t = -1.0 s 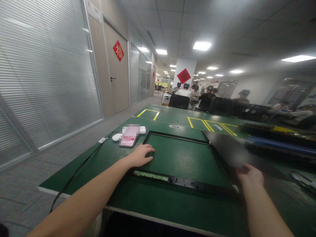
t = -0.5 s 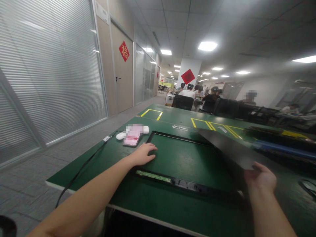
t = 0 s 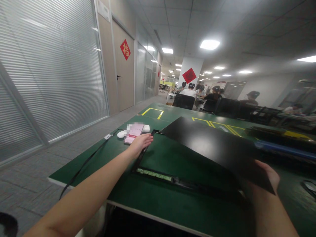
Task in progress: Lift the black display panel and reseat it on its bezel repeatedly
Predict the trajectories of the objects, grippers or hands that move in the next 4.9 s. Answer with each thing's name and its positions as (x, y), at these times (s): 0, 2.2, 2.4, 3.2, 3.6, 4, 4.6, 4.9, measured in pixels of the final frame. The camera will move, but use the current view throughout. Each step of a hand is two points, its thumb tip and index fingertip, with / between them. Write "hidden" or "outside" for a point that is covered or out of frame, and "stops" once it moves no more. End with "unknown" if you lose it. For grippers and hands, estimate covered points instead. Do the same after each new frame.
left hand: (149, 136)/(152, 135) (155, 145)/(151, 136) (154, 146)/(151, 137) (157, 147)/(151, 139) (155, 142)/(152, 138) (153, 142)/(152, 138) (150, 146)/(152, 144) (149, 148)/(152, 146)

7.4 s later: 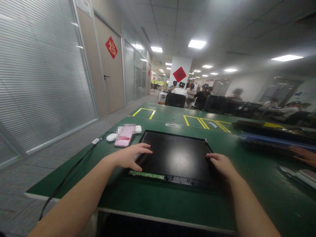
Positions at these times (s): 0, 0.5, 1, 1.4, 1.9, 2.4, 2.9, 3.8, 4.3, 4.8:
left hand: (139, 170)/(152, 153) (139, 170)/(152, 155) (144, 162)/(149, 150) (141, 152)/(143, 149) (138, 150)/(143, 149) (137, 150)/(143, 148) (137, 150)/(144, 146) (141, 143)/(143, 136) (145, 142)/(144, 137) (142, 146)/(148, 139)

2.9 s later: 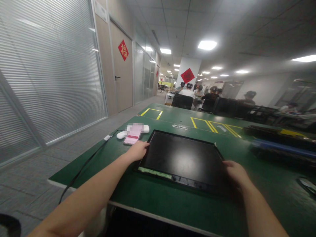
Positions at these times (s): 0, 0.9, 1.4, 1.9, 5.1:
black display panel: (184, 155) (183, 153) (183, 153) (182, 153) (244, 152)
left hand: (145, 149)/(151, 146) (149, 143)/(151, 135) (153, 142)/(151, 136) (150, 145)/(156, 139) (156, 157)/(158, 148)
right hand: (226, 169)/(221, 164) (226, 170)/(221, 163) (227, 170)/(221, 163) (227, 170)/(222, 163) (262, 165)/(265, 163)

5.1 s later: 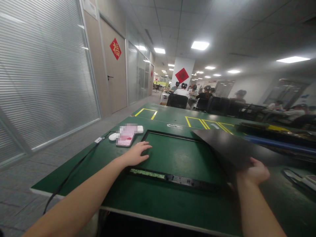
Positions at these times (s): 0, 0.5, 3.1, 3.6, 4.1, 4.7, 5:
black display panel: (235, 149) (241, 154) hidden (195, 142) (180, 146) (170, 144) (173, 148)
left hand: (150, 157)/(153, 148) (149, 159)/(153, 150) (150, 145)/(151, 141) (142, 134)/(148, 138) (141, 137)/(146, 132) (140, 135)/(141, 128) (144, 140)/(142, 135)
right hand: (251, 160)/(254, 158) (252, 161)/(259, 162) unknown

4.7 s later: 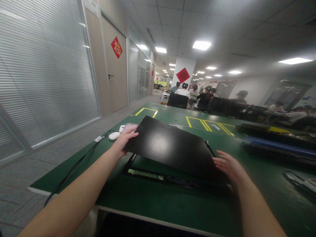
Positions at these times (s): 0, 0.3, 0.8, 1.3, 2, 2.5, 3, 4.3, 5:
black display panel: (170, 144) (173, 148) (175, 153) stops
left hand: (140, 135)/(141, 128) (144, 140)/(142, 135) (146, 147)/(144, 140) (147, 148)/(145, 142) (147, 148)/(145, 142) (148, 148)/(145, 142) (147, 148)/(145, 142) (142, 145)/(144, 147) (141, 145)/(143, 147)
right hand: (218, 157)/(217, 152) (220, 157)/(218, 153) (221, 156)/(219, 155) (219, 158)/(218, 157) stops

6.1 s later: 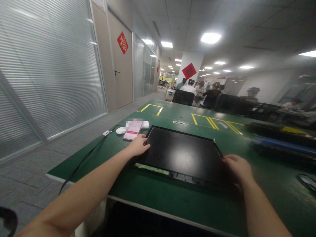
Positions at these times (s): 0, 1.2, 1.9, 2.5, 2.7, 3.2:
left hand: (150, 145)/(148, 143) (147, 164)/(159, 156) (149, 150)/(152, 141) (147, 144)/(152, 136) (151, 142)/(153, 131) (154, 140)/(151, 133)
right hand: (226, 160)/(224, 159) (218, 160)/(213, 157) (226, 160)/(223, 157) (227, 165)/(222, 159) stops

